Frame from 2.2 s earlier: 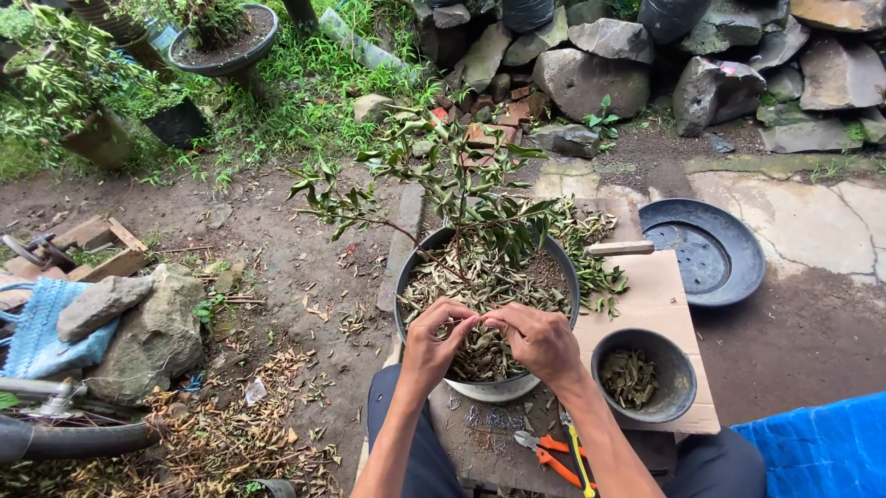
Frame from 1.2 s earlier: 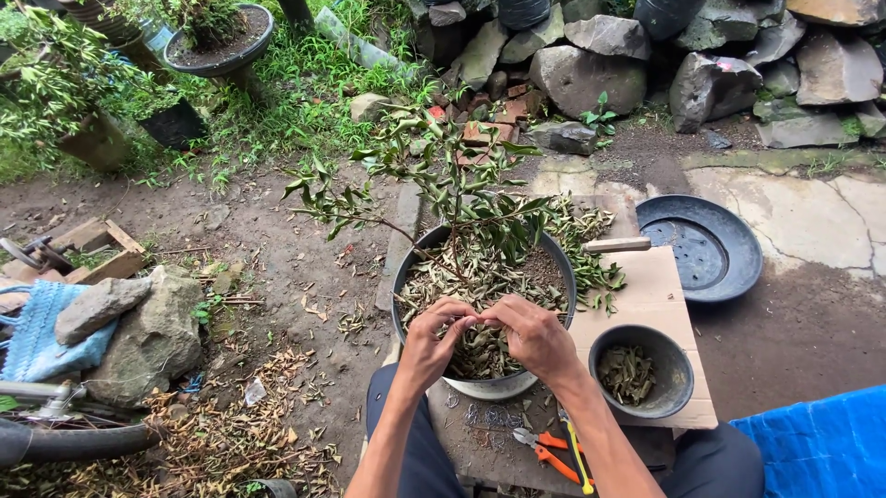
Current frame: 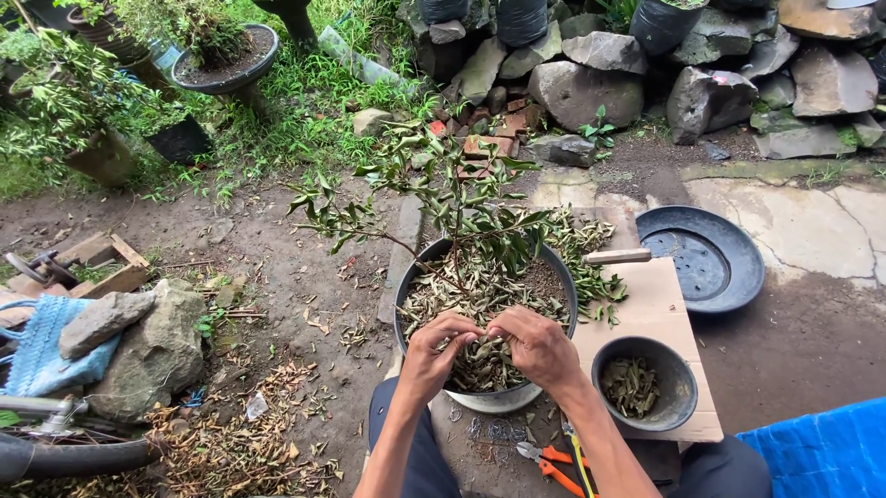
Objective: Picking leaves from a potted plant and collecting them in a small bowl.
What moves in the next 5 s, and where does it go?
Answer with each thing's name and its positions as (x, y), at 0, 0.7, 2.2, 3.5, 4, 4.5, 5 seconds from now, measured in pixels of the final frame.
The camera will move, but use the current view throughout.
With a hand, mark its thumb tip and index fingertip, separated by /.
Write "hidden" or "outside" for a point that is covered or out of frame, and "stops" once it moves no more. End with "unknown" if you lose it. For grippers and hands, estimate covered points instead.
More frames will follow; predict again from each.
thin metal wire: (483, 333) (484, 336) (471, 322) (475, 328) (470, 322) stops
left hand: (476, 333)/(484, 334) (472, 331)/(481, 337) (466, 329)/(467, 321) (470, 333)/(472, 326) (467, 328)/(465, 329) (462, 324)/(457, 319) (462, 323)/(462, 317)
right hand: (492, 329)/(495, 339) (493, 330)/(502, 346) (506, 318)/(480, 316) (498, 329)/(480, 322) (482, 329)/(477, 318) stops

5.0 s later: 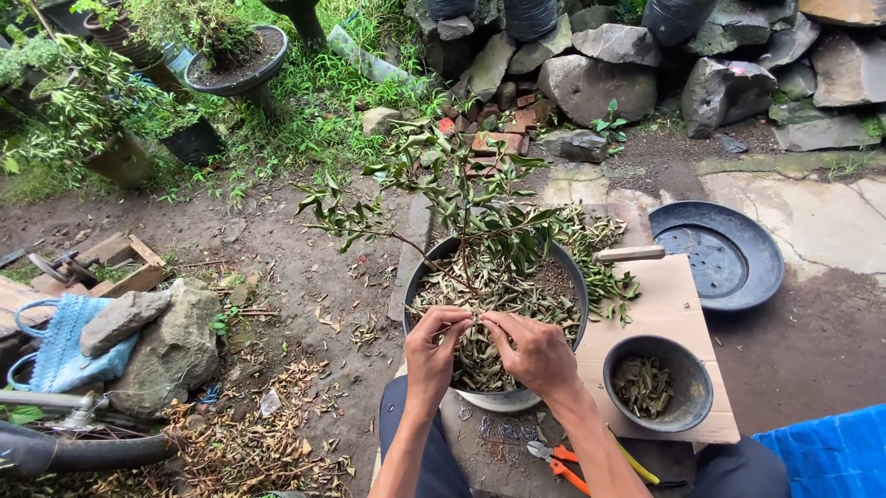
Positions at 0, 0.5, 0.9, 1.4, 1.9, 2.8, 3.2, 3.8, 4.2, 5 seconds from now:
thin metal wire: (476, 318) (475, 320) (475, 321) (477, 323) (483, 328) (486, 329) (489, 331) (488, 334) (486, 331) (439, 352)
left hand: (470, 323)/(470, 317) (459, 323)/(468, 316) (466, 325)/(465, 316) (468, 321)/(470, 319) (476, 325)/(478, 325) (481, 333)/(479, 330) (484, 334)/(485, 329) (484, 336)/(482, 334) (483, 331)/(482, 326) (476, 325)/(475, 322)
right hand: (490, 329)/(485, 314) (487, 329)/(483, 324) (493, 329)/(485, 323) (492, 326)/(487, 329) (494, 329)/(492, 336) (493, 334)/(495, 346) (495, 333)/(498, 350) (495, 336)/(498, 355) (497, 331)/(498, 347) (490, 328)/(488, 338)

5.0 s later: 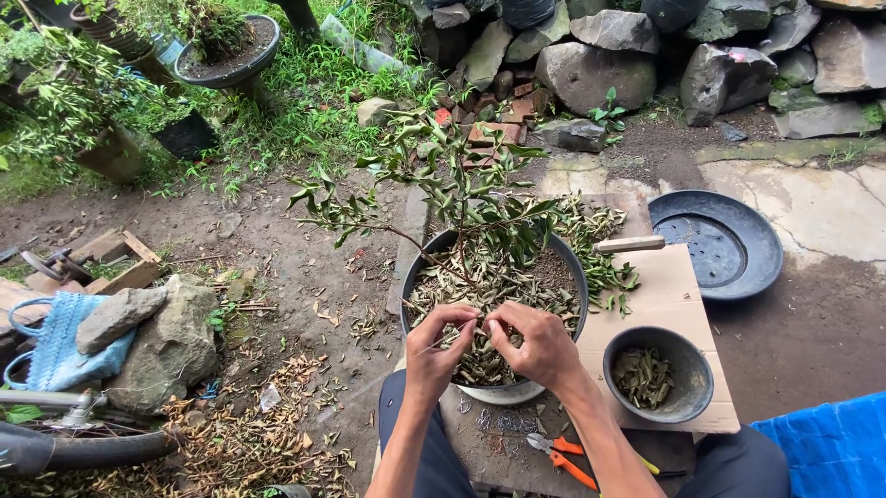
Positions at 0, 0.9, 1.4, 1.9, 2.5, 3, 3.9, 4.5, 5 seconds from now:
thin metal wire: (438, 347) (417, 337) (425, 353) (426, 352) (423, 340) (426, 363) (468, 324) stops
left hand: (475, 320)/(474, 317) (475, 325)/(475, 321) (479, 327)/(479, 326) (480, 328)/(480, 325) (465, 316)/(464, 311) (469, 320)/(472, 313) (464, 311)/(473, 319) (460, 310)/(471, 329) (455, 313)/(467, 332)
right hand: (489, 323)/(487, 332) (487, 317)/(479, 319) (493, 314)/(484, 316) (494, 316)/(487, 320) (489, 317)/(478, 311) (485, 322)/(480, 323) (482, 326)/(478, 325) stops

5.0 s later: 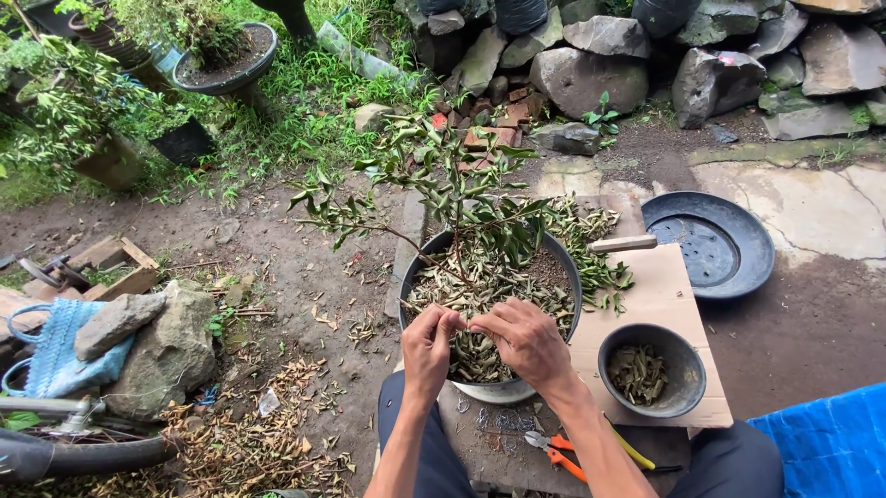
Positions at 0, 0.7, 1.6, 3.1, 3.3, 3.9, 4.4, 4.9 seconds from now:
thin metal wire: (465, 326) (471, 328) (475, 318) (476, 323) (475, 322) (482, 325) stops
left hand: (452, 310)/(464, 329) (456, 312)/(468, 328) (469, 318)/(474, 318) (467, 323)/(467, 326) (467, 324)/(470, 326) (481, 330)/(473, 330) stops
right hand: (475, 326)/(475, 329) (482, 323)/(484, 331) (487, 315)/(484, 318) (488, 321)/(483, 323) (487, 319)/(483, 321) (486, 319)/(486, 323) (501, 315)/(485, 328) (505, 316)/(484, 331)

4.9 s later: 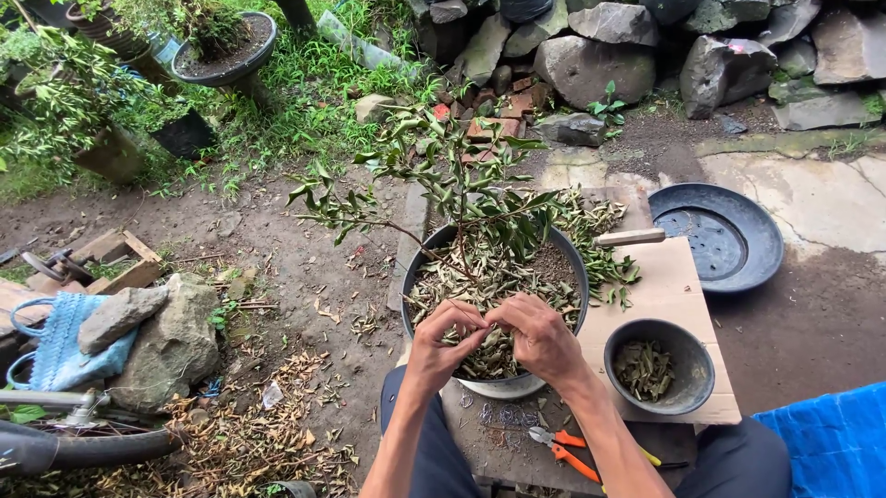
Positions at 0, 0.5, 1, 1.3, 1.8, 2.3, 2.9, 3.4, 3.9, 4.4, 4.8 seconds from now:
thin metal wire: (490, 325) (487, 327) (489, 327) (489, 329) (480, 319) (481, 317) (475, 313) (448, 315) (447, 312) stops
left hand: (490, 329)/(484, 326) (488, 332)/(485, 331) (485, 331)/(477, 329) (488, 332)/(481, 331) (483, 321)/(475, 323) (483, 318)/(475, 319) (472, 312)/(470, 312) (463, 311)/(466, 310) (466, 309)/(465, 307) (456, 306)/(465, 311) (464, 307)/(470, 308)
right hand: (510, 312)/(488, 328) (498, 317)/(486, 322) (493, 322)/(490, 328) (491, 323)/(494, 330) (492, 318)/(487, 322) (492, 319)/(482, 312) (489, 317)/(483, 312) (495, 314)/(490, 314) stops

